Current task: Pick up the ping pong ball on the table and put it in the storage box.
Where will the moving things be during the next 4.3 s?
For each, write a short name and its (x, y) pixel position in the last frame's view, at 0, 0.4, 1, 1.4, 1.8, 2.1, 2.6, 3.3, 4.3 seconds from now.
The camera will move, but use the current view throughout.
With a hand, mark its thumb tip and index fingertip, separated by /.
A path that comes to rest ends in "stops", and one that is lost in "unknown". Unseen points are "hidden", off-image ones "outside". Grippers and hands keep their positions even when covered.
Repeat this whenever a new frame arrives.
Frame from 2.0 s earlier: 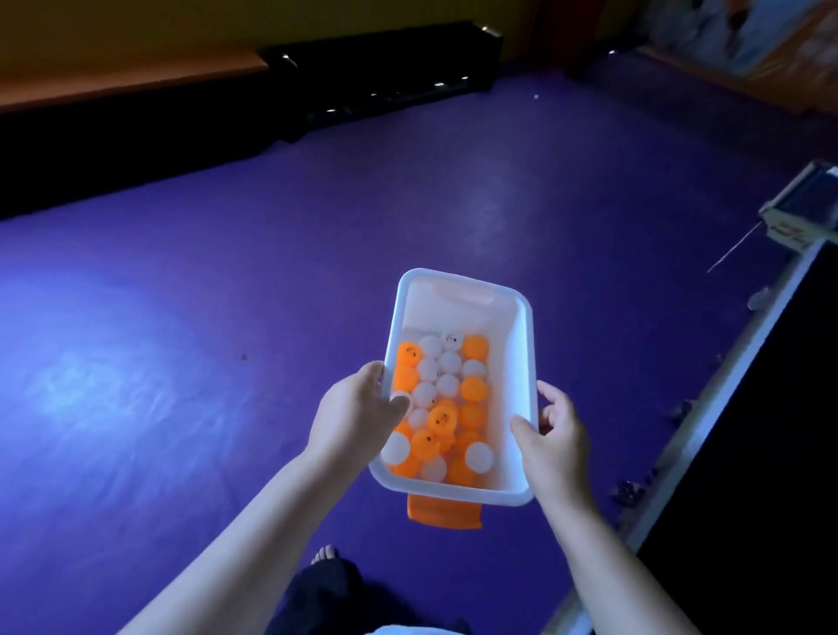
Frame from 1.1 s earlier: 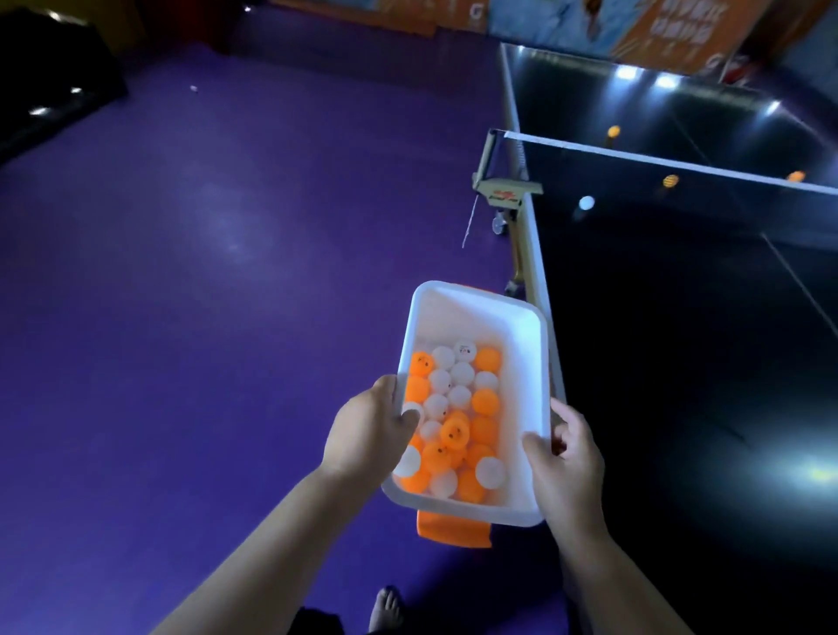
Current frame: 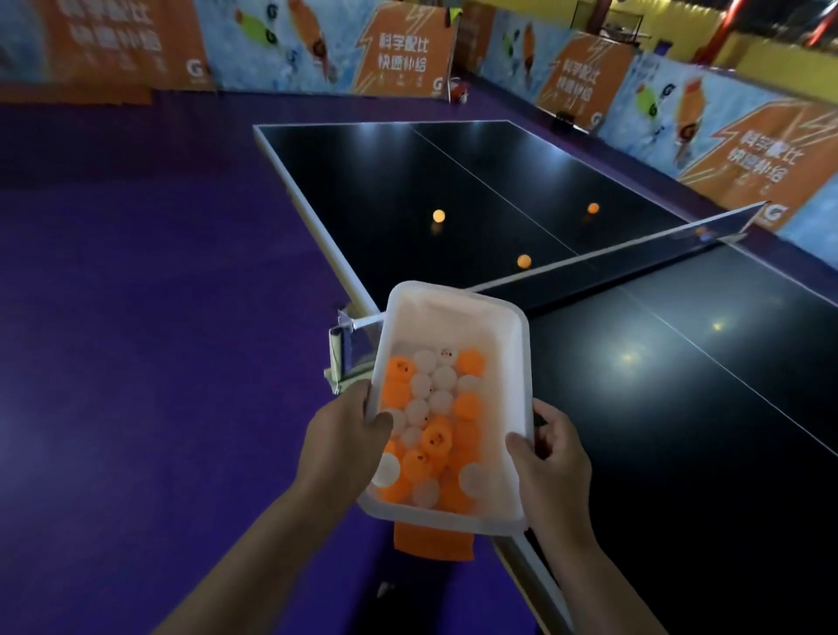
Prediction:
white plastic storage box with orange latches: (449, 407) (431, 229) (373, 195) (376, 226) (386, 248) (393, 246) (349, 189) (326, 160) (395, 164)
white ping pong ball: (480, 343) (480, 343) (480, 343) (480, 343) (479, 345) (511, 292) hidden hidden hidden
left hand: (387, 411)/(386, 411) (378, 231)/(377, 232) (338, 189)/(336, 190) (345, 211)/(351, 209) (362, 228)/(369, 224) (372, 224)/(380, 219) (333, 177)/(338, 171) (309, 151)/(312, 147) (379, 151)/(382, 150)
right hand: (510, 435)/(525, 403) (481, 260)/(492, 234) (433, 235)/(449, 226) (474, 307)/(487, 303) (474, 328)/(475, 331) (495, 272)/(517, 270) (394, 191)/(396, 178) (389, 180)/(393, 178) (436, 211)/(446, 212)

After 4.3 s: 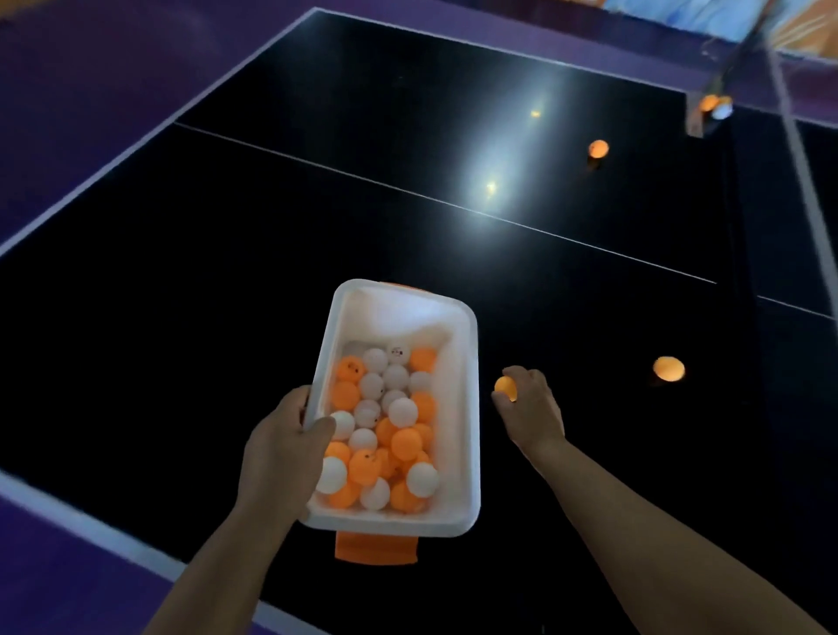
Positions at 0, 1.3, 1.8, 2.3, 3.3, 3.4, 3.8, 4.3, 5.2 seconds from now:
white plastic storage box with orange latches: (395, 408) (462, 373) outside outside outside outside outside outside outside
orange ping pong ball: (505, 389) (611, 325) hidden hidden hidden hidden hidden hidden hidden
orange ping pong ball: (669, 369) (598, 301) hidden hidden hidden hidden hidden hidden hidden
left hand: (330, 409)/(320, 380) (397, 368)/(405, 358) outside outside outside outside outside outside outside
right hand: (497, 390)/(504, 370) (586, 293)/(596, 277) (86, 386)/(72, 329) outside outside outside outside outside outside

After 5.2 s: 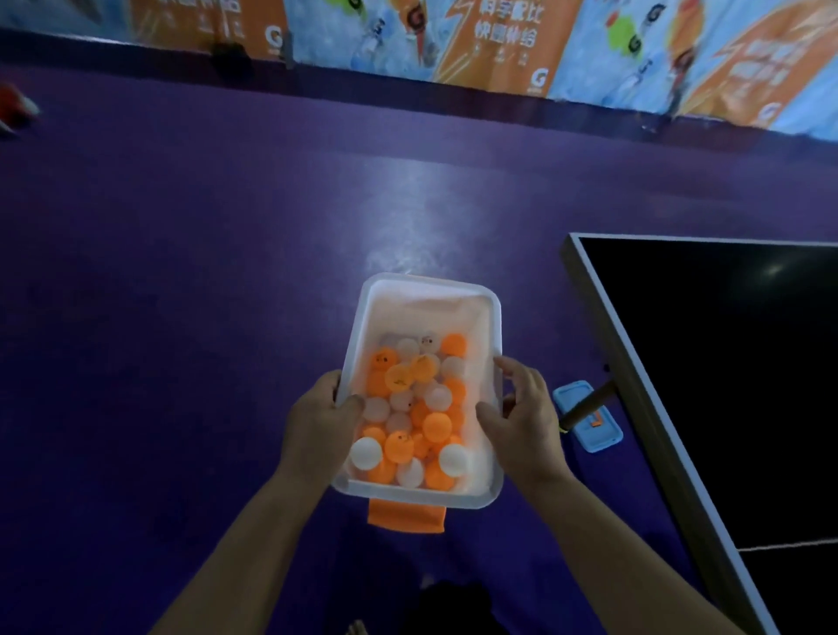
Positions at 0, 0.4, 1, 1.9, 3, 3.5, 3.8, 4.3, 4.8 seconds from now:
white plastic storage box with orange latches: (423, 390) (448, 256) (466, 144) (578, 85) (727, 111) (814, 140) outside outside outside
left hand: (358, 388)/(367, 388) (408, 238)/(412, 235) (433, 126)/(439, 124) (556, 69)/(559, 65) (717, 89)/(719, 90) (809, 114)/(813, 113) outside outside outside
right hand: (478, 397)/(493, 354) (487, 260)/(506, 233) (491, 147)/(504, 144) (595, 94)/(601, 95) (735, 110)/(740, 110) (823, 142)/(828, 141) outside outside outside

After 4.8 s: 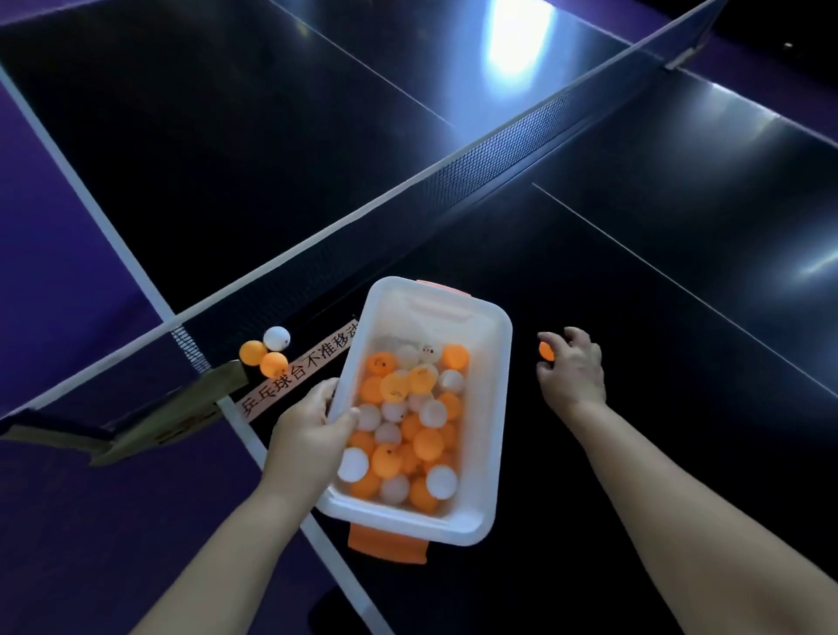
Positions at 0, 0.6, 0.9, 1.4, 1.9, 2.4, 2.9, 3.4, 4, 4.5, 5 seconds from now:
white plastic storage box with orange latches: (419, 410) (442, 391) (427, 389) (427, 388) (427, 388) (427, 388) (427, 388) (427, 388) (427, 388) (423, 396) (438, 457)
orange ping pong ball: (274, 365) (274, 365) (274, 365) (270, 362) (305, 358) hidden hidden hidden hidden hidden hidden
white ping pong ball: (276, 339) (276, 339) (276, 339) (276, 339) (276, 339) (276, 339) (276, 339) (294, 356) (430, 380) hidden hidden
left hand: (357, 409)/(373, 397) (382, 380)/(393, 373) (369, 373)/(372, 365) (268, 396)/(272, 362) (300, 350)/(304, 331) (261, 365)/(241, 343) (249, 367)/(256, 360) (287, 358)/(284, 337) (391, 328)/(398, 290) (371, 357)/(381, 346) (379, 405)/(380, 394)
right hand: (543, 361)/(543, 333) (517, 349)/(536, 339) (437, 358)/(459, 338) (381, 368)/(378, 346) (401, 369)/(395, 351) (409, 363)/(406, 344) (389, 364)/(384, 344) (409, 377)/(409, 358) (474, 416)/(475, 395) (471, 459)/(506, 436) (503, 528)/(528, 517)

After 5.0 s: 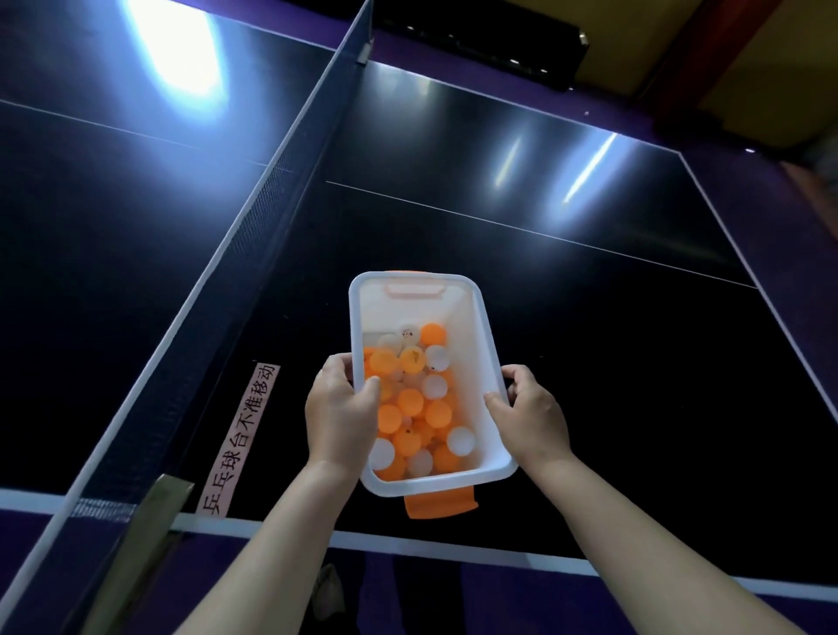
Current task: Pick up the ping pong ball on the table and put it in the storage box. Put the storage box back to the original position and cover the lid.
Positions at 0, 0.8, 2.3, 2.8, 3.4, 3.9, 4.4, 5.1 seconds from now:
white plastic storage box with orange latches: (427, 382) outside outside outside outside (546, 585) (528, 594) (529, 607)
left hand: (374, 373)/(369, 364) outside outside outside outside (530, 602)/(514, 586) (512, 607)/(501, 589) (516, 633)/outside
right hand: (490, 389)/(496, 375) (595, 621)/(587, 591) outside outside outside (567, 586)/(571, 575) (562, 561)/(562, 558) (568, 545)/(560, 534)

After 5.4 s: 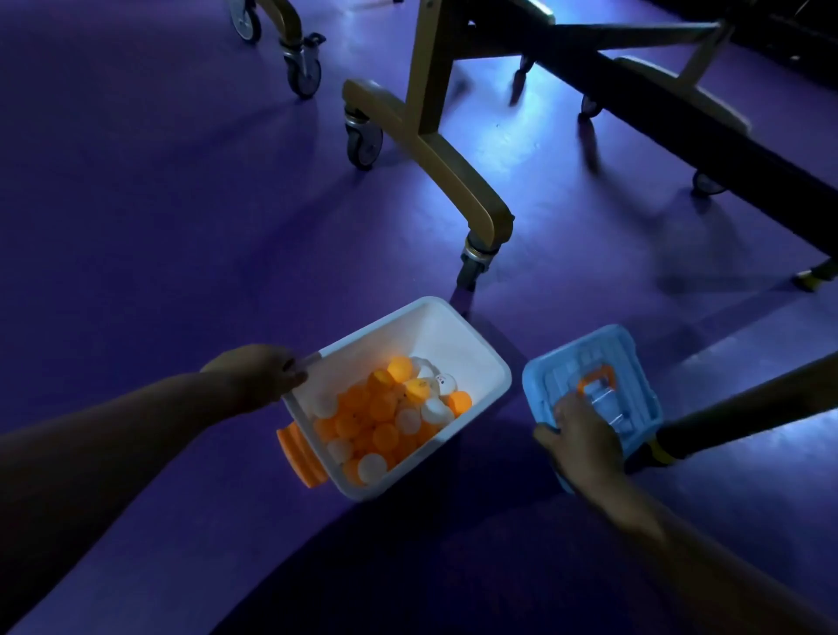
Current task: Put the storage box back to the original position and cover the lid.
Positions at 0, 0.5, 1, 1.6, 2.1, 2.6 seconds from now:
white plastic storage box with orange latches: (393, 397) (351, 412) (386, 407) (370, 394) (371, 389) (370, 388)
blue lid with orange handle: (593, 403) (436, 375) (412, 382) (388, 355) stops
left hand: (304, 369)/(297, 381) (275, 356)/(279, 373) (289, 364)/(271, 389) (300, 355)/(262, 328) (292, 350)/(276, 320) (289, 348)/(279, 317)
right hand: (542, 423)/(558, 421) (352, 408)/(363, 377) (339, 353)/(351, 347) (466, 362)/(485, 376) (459, 359)/(462, 380) (469, 354)/(477, 370)

